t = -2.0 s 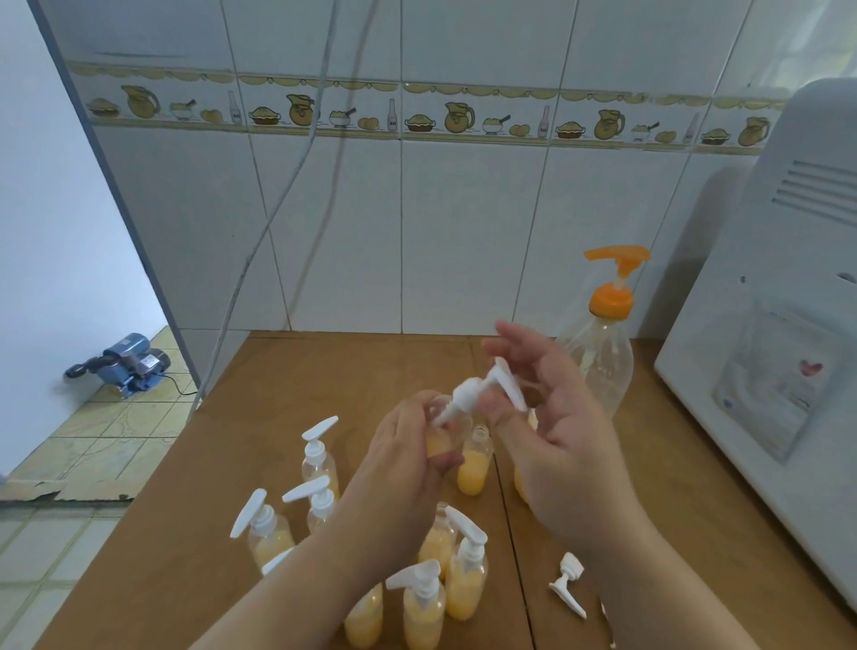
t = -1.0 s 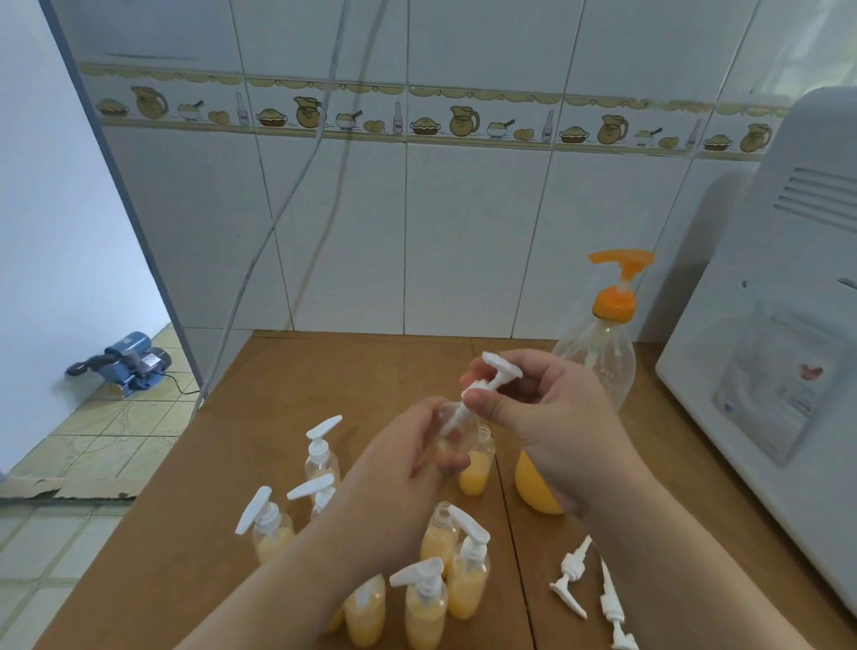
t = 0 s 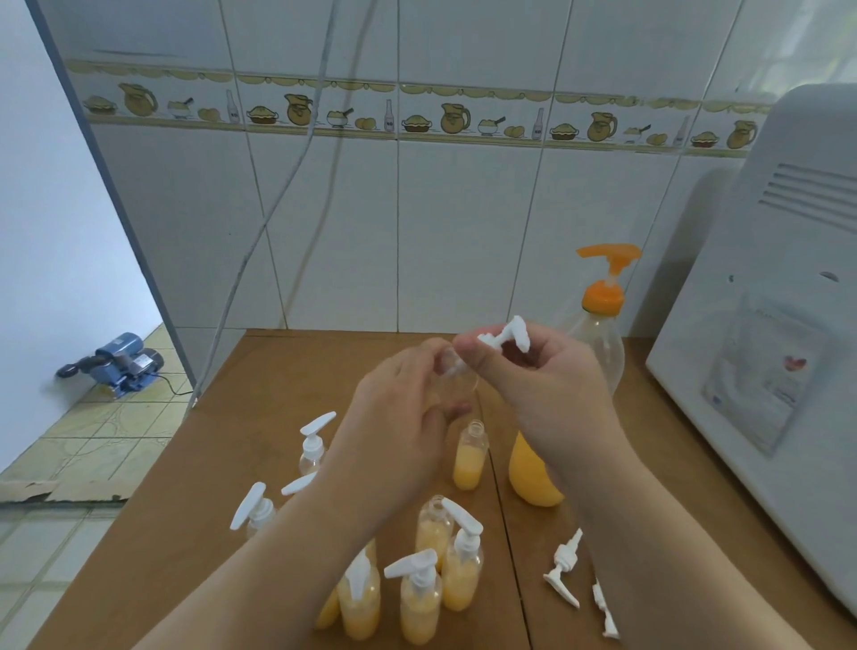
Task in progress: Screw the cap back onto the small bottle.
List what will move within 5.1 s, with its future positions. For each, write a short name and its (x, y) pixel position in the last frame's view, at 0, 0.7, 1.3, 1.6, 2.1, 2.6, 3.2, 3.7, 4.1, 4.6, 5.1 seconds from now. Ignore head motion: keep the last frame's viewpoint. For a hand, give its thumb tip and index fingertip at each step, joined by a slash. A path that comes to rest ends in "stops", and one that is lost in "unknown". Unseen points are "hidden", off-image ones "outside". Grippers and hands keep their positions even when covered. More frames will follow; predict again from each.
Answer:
small clear bottle of orange liquid: (453, 385) (516, 425) (491, 522) stops
small clear bottle of orange liquid: (434, 531) (434, 531) (441, 529) (427, 477) (401, 421) (427, 412) (457, 431) (452, 474) (450, 450) (457, 424) (456, 428)
white pump cap: (506, 336) (558, 380) (495, 486) stops
white pump cap: (564, 563) (564, 563) (564, 563) (564, 563) (561, 513) (622, 324) (505, 367) (476, 366) (486, 375) (484, 373) (493, 381)
left hand: (468, 392)/(470, 345) (404, 469)/(435, 427) (429, 533)/(451, 498) (424, 481)/(429, 449) (407, 391)/(399, 394) (471, 429)/(448, 387) (489, 449)/(495, 412) (483, 437)/(494, 421) (483, 435)/(490, 409) (487, 429)/(487, 399) (487, 436)/(479, 406)
right hand: (463, 340)/(469, 336) (537, 398)/(541, 388) (533, 503)/(527, 459) (596, 557)/(560, 525) (562, 520)/(538, 498) (636, 341)/(626, 319) (474, 399)/(486, 395) (481, 393)/(475, 379) (480, 380)/(480, 370) (488, 380)/(489, 348) (489, 400)/(478, 363)

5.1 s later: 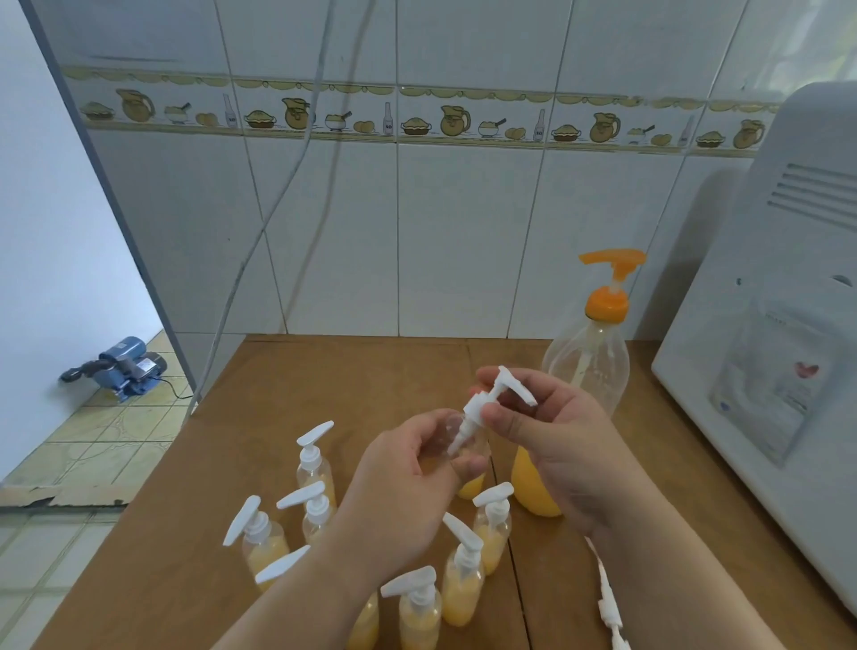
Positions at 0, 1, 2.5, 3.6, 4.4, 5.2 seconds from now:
small clear bottle of orange liquid: (453, 445) (507, 406) (519, 565) stops
small clear bottle of orange liquid: hidden hidden (428, 457) (414, 408) (438, 426) (444, 435)
white pump cap: (491, 397) (560, 337) (529, 525) stops
white pump cap: (609, 611) (609, 611) (596, 584) (563, 433) (482, 373) (483, 379)
left hand: (486, 450)/(478, 419) (553, 404)/(535, 351) (436, 458)/(434, 438) (430, 426)/(421, 375) (467, 437)/(467, 398) (473, 441)/(471, 410)
right hand: (488, 414)/(477, 374) (530, 357)/(536, 332) (594, 584)/(603, 569) (573, 451)/(550, 422) (488, 396)/(474, 353) (478, 401)/(464, 359)

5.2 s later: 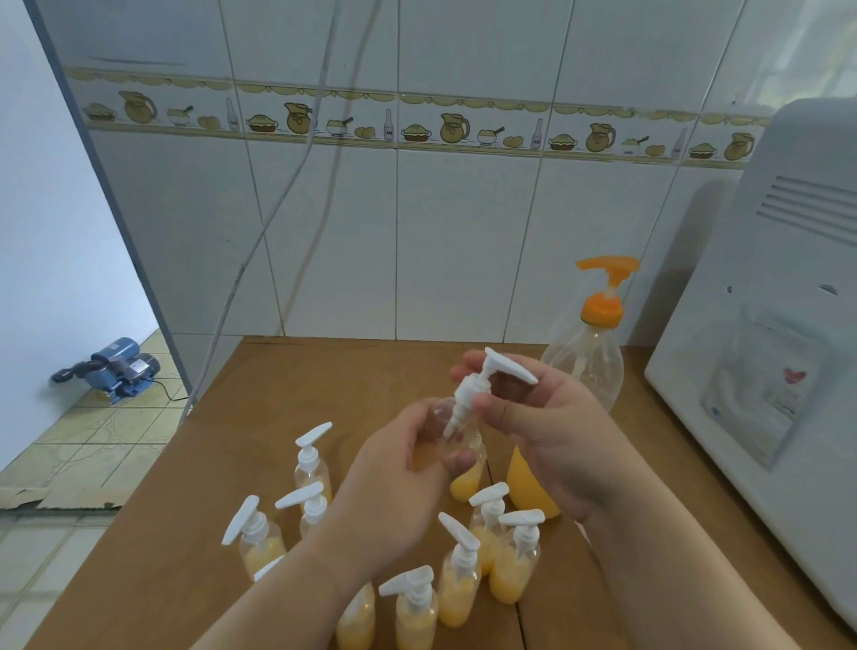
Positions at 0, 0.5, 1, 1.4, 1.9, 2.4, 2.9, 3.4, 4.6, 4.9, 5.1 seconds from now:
small clear bottle of orange liquid: (443, 436) (442, 407) (484, 396) (605, 479) (556, 546) stops
small clear bottle of orange liquid: (467, 473) (467, 473) (467, 473) (467, 473) (473, 464) (458, 430) (436, 402) (439, 428) (458, 435) stops
white pump cap: (482, 381) (480, 355) (539, 336) (644, 406) (581, 493) (572, 511) stops
white pump cap: (623, 577) (623, 577) (623, 577) (623, 577) (619, 579) (617, 580) (617, 561) (681, 482) (496, 381) stops
left hand: (472, 441)/(469, 411) (465, 419)/(464, 379) (514, 420)/(467, 321) (458, 443)/(431, 403) (469, 488)/(468, 449) (473, 438)/(456, 414) (462, 396)/(449, 373) (467, 437)/(461, 391) (492, 446)/(490, 398) (497, 445)/(493, 398) (496, 440)/(494, 399)
right hand: (477, 402)/(463, 361) (458, 375)/(466, 361) (527, 335)/(521, 324) (621, 420)/(633, 409) (560, 543)/(564, 491) (600, 594)/(633, 570) (606, 563)/(618, 569) (665, 485)/(668, 443) (489, 384)/(484, 356) (499, 386)/(487, 371) (501, 380)/(479, 364)

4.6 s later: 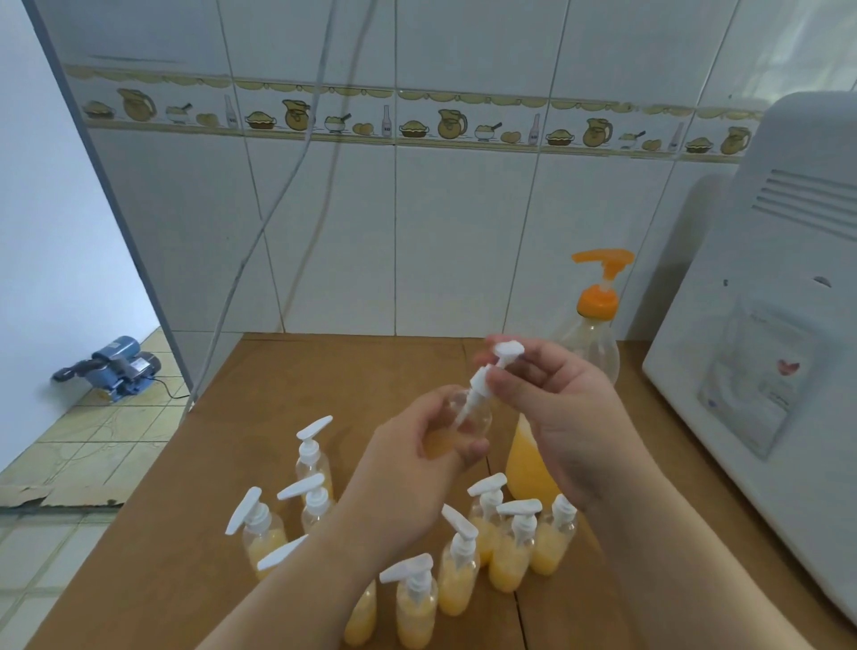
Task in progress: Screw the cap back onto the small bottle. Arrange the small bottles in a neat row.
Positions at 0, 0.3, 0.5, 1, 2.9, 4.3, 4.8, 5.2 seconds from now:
small clear bottle of orange liquid: (315, 470) (315, 470) (315, 470) (315, 470) (302, 458) (293, 397) stops
small clear bottle of orange liquid: (265, 540) (265, 540) (265, 540) (265, 540) (265, 540) (265, 534) (268, 495) (271, 440)
small clear bottle of orange liquid: (316, 519) (316, 519) (316, 519) (316, 519) (316, 519) (304, 515) (306, 506) (373, 441)
small clear bottle of orange liquid: (455, 422) (458, 424) (458, 417) (465, 413) (375, 459) (332, 402) stops
white pump cap: (491, 370) (496, 365) (493, 366) (492, 361) (396, 427) (354, 378) stops
left hand: (489, 435)/(487, 389) (494, 435)/(490, 389) (493, 430)/(491, 390) (492, 426)/(492, 392) (315, 490)/(327, 466) (260, 596)/(280, 525) (280, 532)/(283, 493) (286, 449)/(274, 433)
right hand: (486, 374)/(481, 348) (495, 376)/(484, 362) (497, 371)/(476, 355) (479, 377)/(476, 344) (393, 474)/(378, 446) (349, 502)/(288, 494) (319, 515)/(296, 485) (390, 450)/(382, 434)

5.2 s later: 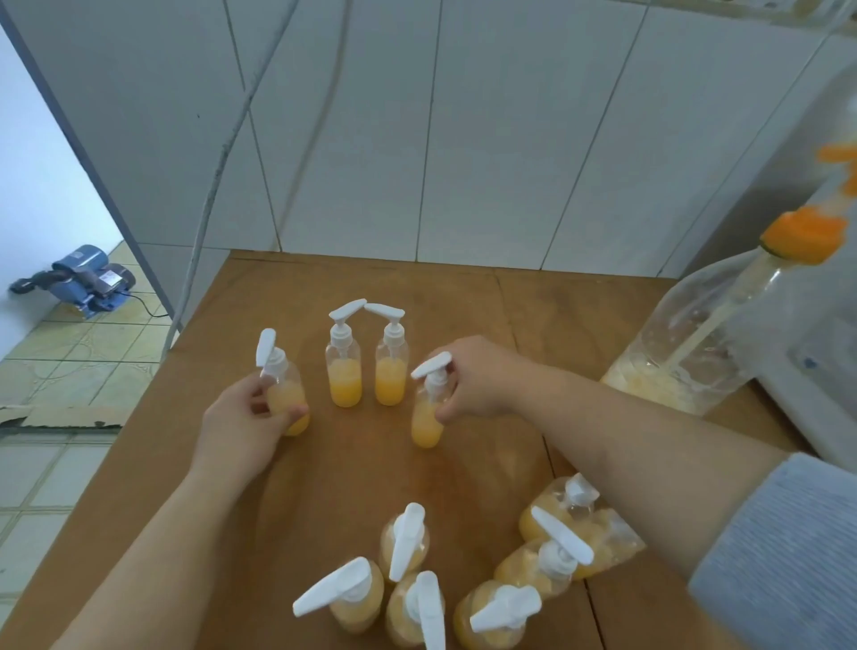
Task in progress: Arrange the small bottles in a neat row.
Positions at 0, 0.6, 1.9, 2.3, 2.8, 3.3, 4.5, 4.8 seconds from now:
small clear bottle of orange liquid: (285, 398) (298, 370) stops
small clear bottle of orange liquid: (430, 413) (439, 371) (443, 362) stops
small clear bottle of orange liquid: (358, 599) (358, 599) (275, 425) (289, 415) stops
small clear bottle of orange liquid: (404, 548) (404, 548) (357, 419) (346, 415) stops
small clear bottle of orange liquid: (412, 614) (412, 614) (412, 614) (412, 614) (412, 614) (417, 595) (394, 421) (395, 420)
small clear bottle of orange liquid: (487, 619) (487, 619) (487, 619) (487, 619) (487, 619) (483, 616) (457, 418) (457, 418)
left hand: (302, 405)/(284, 383) (312, 384)/(291, 353) (294, 440)/(275, 423) (301, 426)/(287, 404) unknown
right hand: (440, 414)/(426, 392) (438, 380)/(450, 358) (355, 421)/(345, 384) (340, 417)/(334, 368) (500, 495)/(427, 477) (490, 588)/(455, 579) (485, 372)/(450, 343) (610, 542)/(518, 468)

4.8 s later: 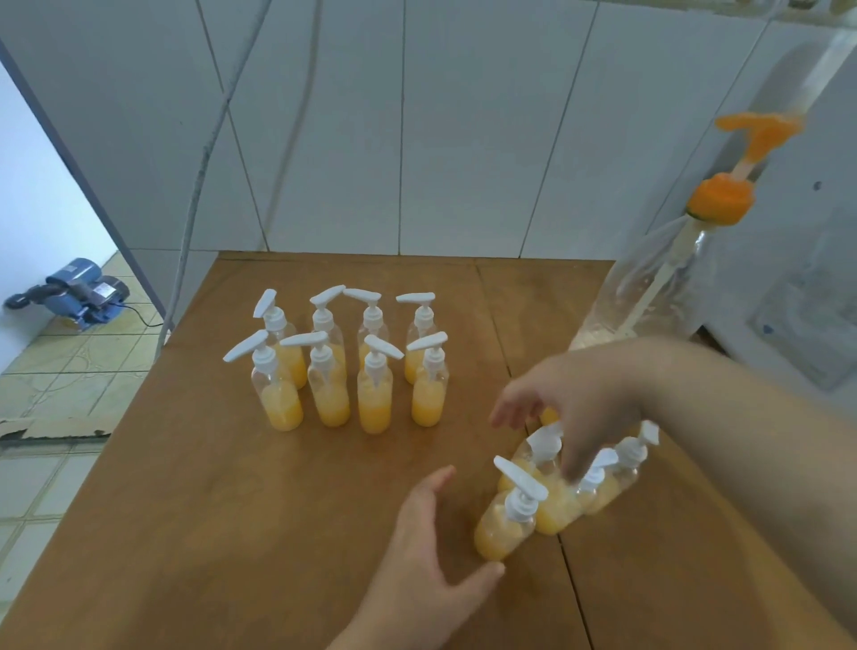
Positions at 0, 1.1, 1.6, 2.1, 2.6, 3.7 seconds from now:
small clear bottle of orange liquid: (528, 464) (325, 439) stops
small clear bottle of orange liquid: (505, 527) (261, 446) stops
small clear bottle of orange liquid: (565, 503) (565, 503) (565, 503) (565, 503) (461, 473) (414, 440)
small clear bottle of orange liquid: (612, 480) (612, 480) (612, 480) (612, 480) (504, 469) (460, 431)
white pump cap: (545, 441) (301, 398) (314, 393) stops
white pump cap: (597, 468) (597, 468) (597, 468) (597, 468) (459, 437) (399, 400)
white pump cap: (639, 442) (639, 442) (639, 442) (639, 442) (522, 429) (463, 397)
left hand: (502, 569)/(460, 467) (288, 455)/(267, 441) (253, 477)/(217, 465) (599, 546)/(535, 443) (475, 469)/(445, 423) (674, 322)/(625, 256)
right hand: (563, 483)/(485, 428) (316, 400)/(301, 393) (364, 377)/(344, 325) (638, 531)/(670, 453) (487, 502)/(491, 455) (611, 419)/(689, 360)

